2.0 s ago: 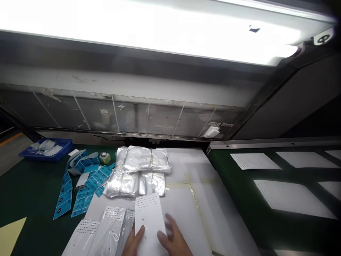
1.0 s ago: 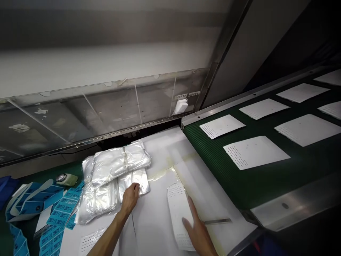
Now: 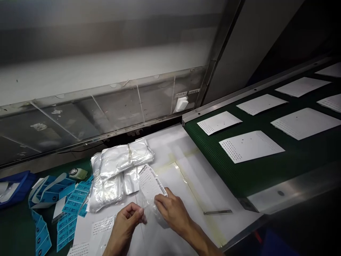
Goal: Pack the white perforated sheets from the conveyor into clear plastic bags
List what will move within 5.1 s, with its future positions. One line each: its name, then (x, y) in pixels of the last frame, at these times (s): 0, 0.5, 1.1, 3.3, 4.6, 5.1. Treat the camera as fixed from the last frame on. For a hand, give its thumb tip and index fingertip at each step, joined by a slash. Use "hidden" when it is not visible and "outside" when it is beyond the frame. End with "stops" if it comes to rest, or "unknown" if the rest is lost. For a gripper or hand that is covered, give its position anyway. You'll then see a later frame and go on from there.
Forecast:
stack of white perforated sheets: (153, 191) (163, 237) (159, 236) outside hidden (101, 239)
white perforated sheet: (251, 146) (251, 146) (251, 146) (251, 146) hidden (159, 240)
white perforated sheet: (219, 122) (219, 122) (219, 122) (219, 122) (203, 144) outside
clear plastic bag: (149, 212) (156, 199) (160, 221) outside hidden (100, 241)
left hand: (143, 206)/(143, 214) (150, 201)/(154, 199) (141, 229)/(146, 221) outside (191, 141)/(191, 133) (119, 219)/(144, 226)
right hand: (157, 199)/(155, 205) outside/(194, 253) (183, 236)/(181, 219) outside unknown

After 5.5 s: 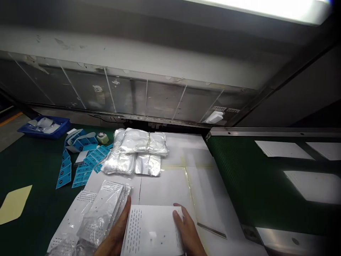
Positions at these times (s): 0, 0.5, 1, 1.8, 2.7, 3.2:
white perforated sheet: (153, 231) (180, 209) (188, 205) (199, 198) (202, 187) (190, 193)
clear plastic bag: (148, 164) (148, 164) (151, 164) (153, 164) (165, 174) (167, 197)
left hand: (132, 198)/(148, 210) (160, 176)/(159, 176) (164, 170)/(161, 170) (161, 165)/(160, 167) (176, 168)/(174, 172) (176, 189)/(173, 197)
right hand: (179, 207)/(177, 203) (189, 214)/(187, 209) unknown

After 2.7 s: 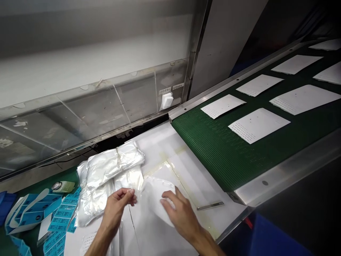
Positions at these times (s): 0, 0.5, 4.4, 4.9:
white perforated sheet: (161, 199) (154, 211) hidden hidden
white perforated sheet: (259, 124) (259, 124) hidden (172, 200)
white perforated sheet: (223, 106) (223, 106) (214, 109) hidden
clear plastic bag: (137, 193) (141, 224) hidden hidden
left hand: (132, 191)/(134, 194) (131, 225)/(130, 239) (226, 109)/(224, 105) (145, 198)/(159, 196)
right hand: (164, 201)/(161, 199) (149, 220)/(147, 227) unknown

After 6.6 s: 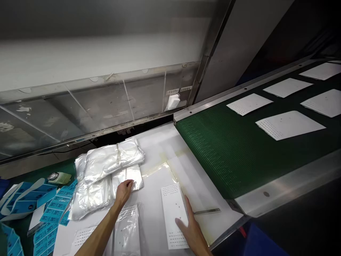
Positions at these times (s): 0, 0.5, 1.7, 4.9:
white perforated sheet: (175, 215) (157, 201) (148, 248) hidden
white perforated sheet: (289, 124) (289, 124) (289, 124) (256, 137)
clear plastic bag: (128, 181) (128, 186) (148, 203) hidden
left hand: (134, 181)/(134, 182) (127, 187)/(128, 191) (124, 219)/(131, 210) unknown
right hand: (180, 217)/(185, 198) (157, 211)/(156, 206) outside (283, 139)/(285, 140)

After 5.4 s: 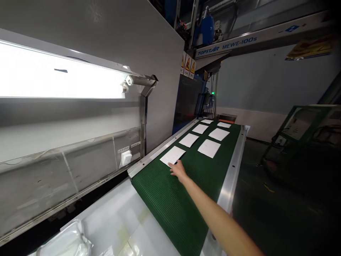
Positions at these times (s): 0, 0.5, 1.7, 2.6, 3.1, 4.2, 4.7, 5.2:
white perforated sheet: (173, 156) (114, 247) outside outside outside outside outside hidden
right hand: (169, 165)/(170, 165) (118, 221)/(112, 215) outside outside outside outside outside unknown

